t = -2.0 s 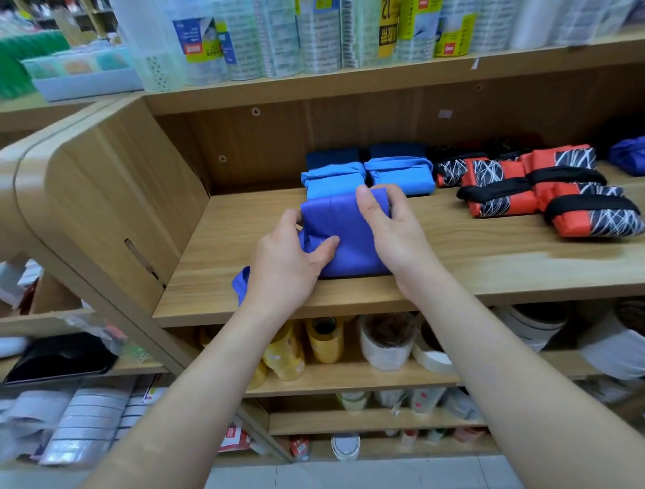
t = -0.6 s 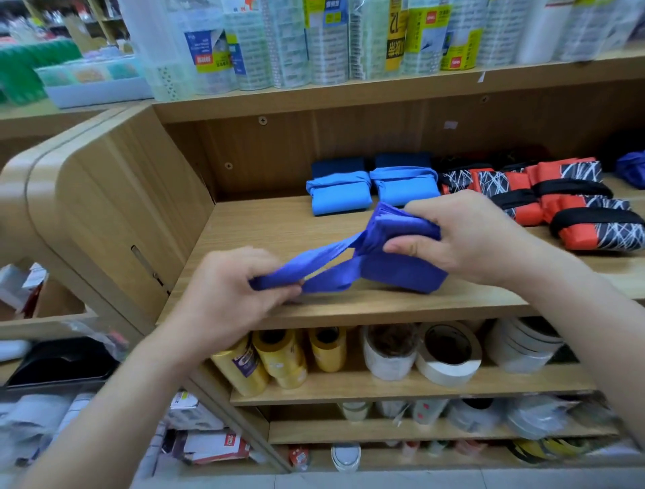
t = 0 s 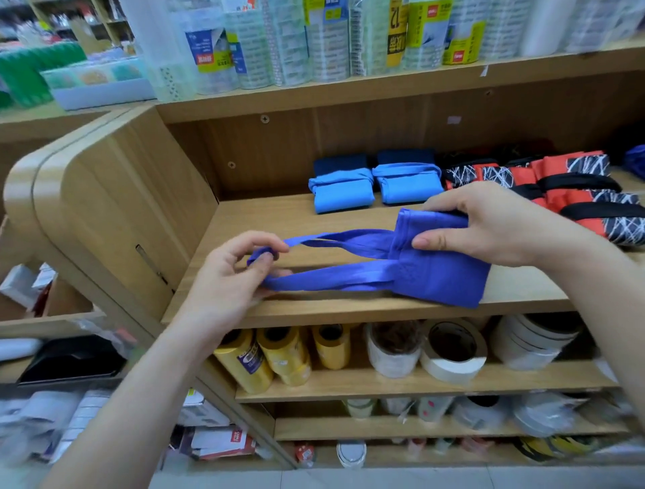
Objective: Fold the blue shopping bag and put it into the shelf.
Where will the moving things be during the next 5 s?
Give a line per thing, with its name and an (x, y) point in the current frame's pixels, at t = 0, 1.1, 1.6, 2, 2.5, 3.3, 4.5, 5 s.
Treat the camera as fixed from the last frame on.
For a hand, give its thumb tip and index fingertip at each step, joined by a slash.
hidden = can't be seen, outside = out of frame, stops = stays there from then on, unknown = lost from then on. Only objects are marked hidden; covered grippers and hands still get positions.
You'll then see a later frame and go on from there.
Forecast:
dark blue shopping bag: (435, 262) (404, 267) (433, 298) (455, 306) (437, 272) (484, 305) (445, 272) (418, 218)
left hand: (272, 256)/(290, 250) (323, 199)/(355, 173) (319, 270)/(289, 144) (310, 169)/(322, 212) (311, 121)/(392, 162) (393, 266)/(381, 211) (363, 154)/(403, 156) (386, 180)/(403, 177)
right hand: (408, 240)/(416, 240) (384, 241)/(320, 232) (378, 274)/(367, 283) (400, 288)/(363, 280) (395, 262)/(333, 211) (448, 280)/(429, 269) (433, 275)/(419, 142) (421, 222)/(379, 194)

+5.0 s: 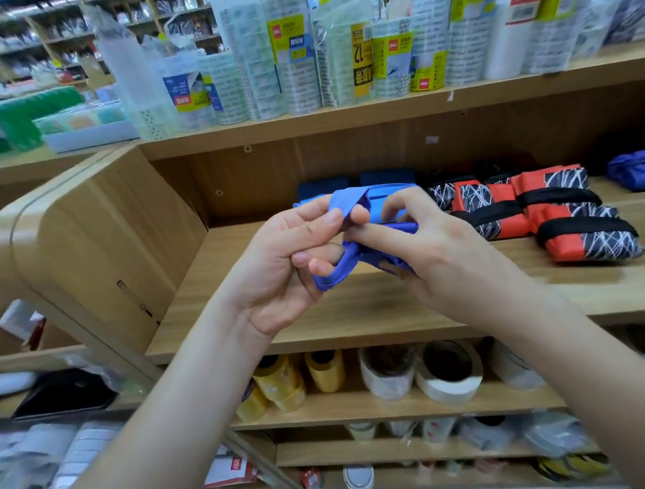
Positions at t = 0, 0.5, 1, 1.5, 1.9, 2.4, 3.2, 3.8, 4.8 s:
dark blue shopping bag: (383, 247) (399, 264) (424, 273) (400, 252) (409, 223) (408, 229) (400, 217) (399, 222) (392, 283)
left hand: (344, 214)/(364, 208) (344, 241)/(359, 232) (407, 318)/(379, 257) (393, 291)/(349, 272) (387, 255)/(377, 247) (383, 256)/(362, 252) (370, 242)/(361, 239) (364, 234)/(357, 232) (357, 234)/(360, 232)
right hand: (391, 247)/(346, 224) (391, 253)/(393, 222) (421, 242)/(424, 213) (389, 266)/(378, 238) (397, 228)/(408, 198) (389, 240)/(422, 212) (390, 221)/(421, 203) (382, 260)/(392, 210) (371, 267)/(381, 262)

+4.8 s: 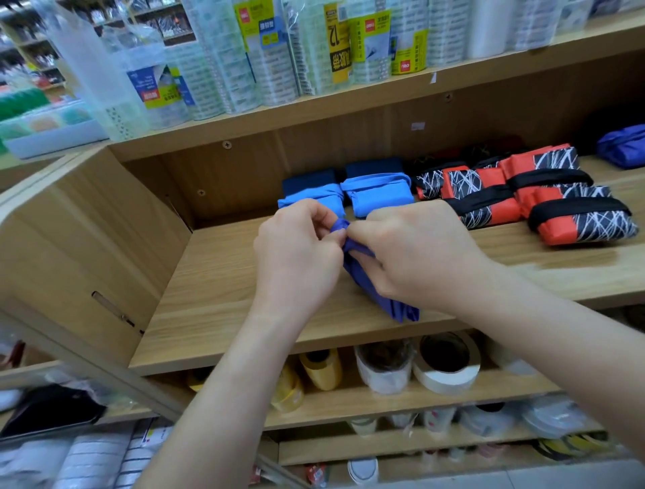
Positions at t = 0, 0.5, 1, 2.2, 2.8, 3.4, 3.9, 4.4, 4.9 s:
dark blue shopping bag: (381, 277) (380, 271) (367, 246) (365, 279) (448, 338) outside outside outside outside
left hand: (342, 228)/(345, 226) (359, 218)/(378, 199) (342, 222)/(338, 205) (360, 244)/(357, 226) (425, 296)/(419, 271) outside outside outside outside/(636, 135)
right hand: (359, 262)/(369, 256) (357, 232)/(354, 210) (374, 212)/(386, 195) (379, 231)/(381, 232) (468, 296)/(411, 289) outside outside outside outside

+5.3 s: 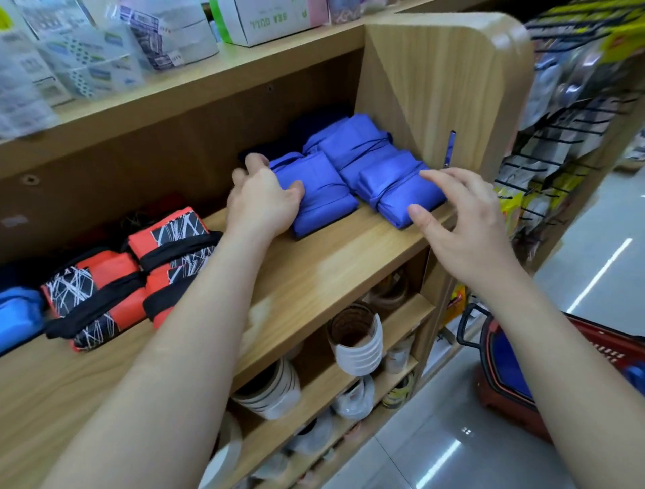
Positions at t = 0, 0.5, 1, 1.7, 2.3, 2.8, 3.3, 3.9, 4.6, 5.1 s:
dark blue shopping bag: (316, 194) (325, 205) (324, 205) (324, 205) (324, 205) (324, 205) (324, 205) (324, 205) (324, 205) hidden
light blue shopping bag: hidden hidden hidden outside (639, 415) outside outside outside outside hidden
left hand: (296, 178)/(265, 161) (350, 227)/(326, 176) (409, 199)/(418, 191) (597, 367)/(603, 375) (621, 430)/(614, 420) outside outside (624, 253)/(634, 226) outside unknown
right hand: (415, 206)/(423, 173) (519, 257)/(502, 248) (567, 282)/(550, 277) outside outside outside outside outside (579, 394)/(520, 338) outside

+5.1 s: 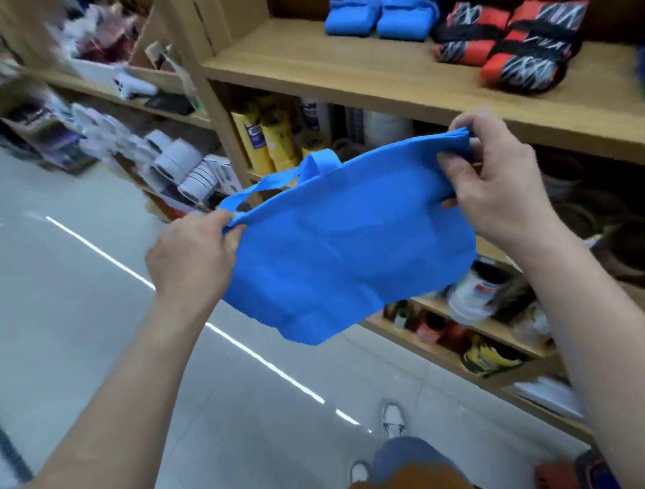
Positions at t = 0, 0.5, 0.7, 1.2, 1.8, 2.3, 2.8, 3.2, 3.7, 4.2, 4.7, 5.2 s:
light blue shopping bag: (348, 237) outside outside outside outside outside outside outside (282, 8) outside (270, 11) (288, 33)
left hand: (234, 222)/(222, 222) (249, 45)/outside (293, 62)/outside (291, 61)/(296, 50) (233, 40)/(237, 45) (237, 65)/(255, 67) (221, 70)/(225, 54) (226, 28)/(221, 8) (246, 58)/(257, 47) (218, 66)/(226, 48) (226, 39)/(226, 27) (251, 66)/(268, 67)
right hand: (442, 150)/(446, 138) outside outside outside (331, 63)/(344, 56) (391, 75)/(386, 52) (372, 97)/(368, 65) (397, 50)/(406, 24) (393, 65)/(401, 50) (360, 64)/(377, 55) (407, 38)/(431, 55) (400, 50)/(436, 61)

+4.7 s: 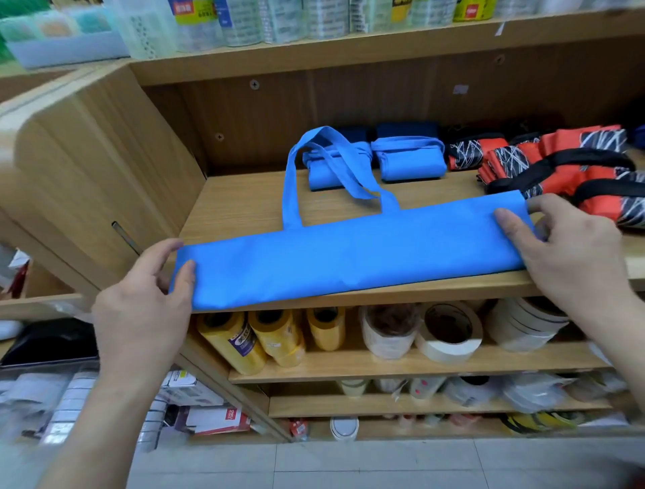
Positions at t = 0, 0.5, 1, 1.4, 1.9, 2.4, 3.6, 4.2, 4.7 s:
light blue shopping bag: (351, 252) (353, 254) (353, 246) (327, 267) (312, 202) (332, 215) (353, 216) (359, 232) (383, 235)
left hand: (191, 259)/(181, 239) (255, 288)/(263, 265) (259, 287)/(308, 280) (277, 302)/(319, 260) (309, 236)/(291, 226) (314, 234)/(295, 220) (341, 222)/(314, 199) (350, 238)/(331, 225) (299, 269)/(294, 223)
right hand: (497, 206)/(518, 213) (473, 213)/(509, 212) (445, 142)/(466, 67) (380, 159)/(337, 98) (343, 238)/(375, 258) (341, 240)/(359, 183) (376, 150)/(360, 172) (318, 201)/(352, 213) (353, 225)/(377, 204)

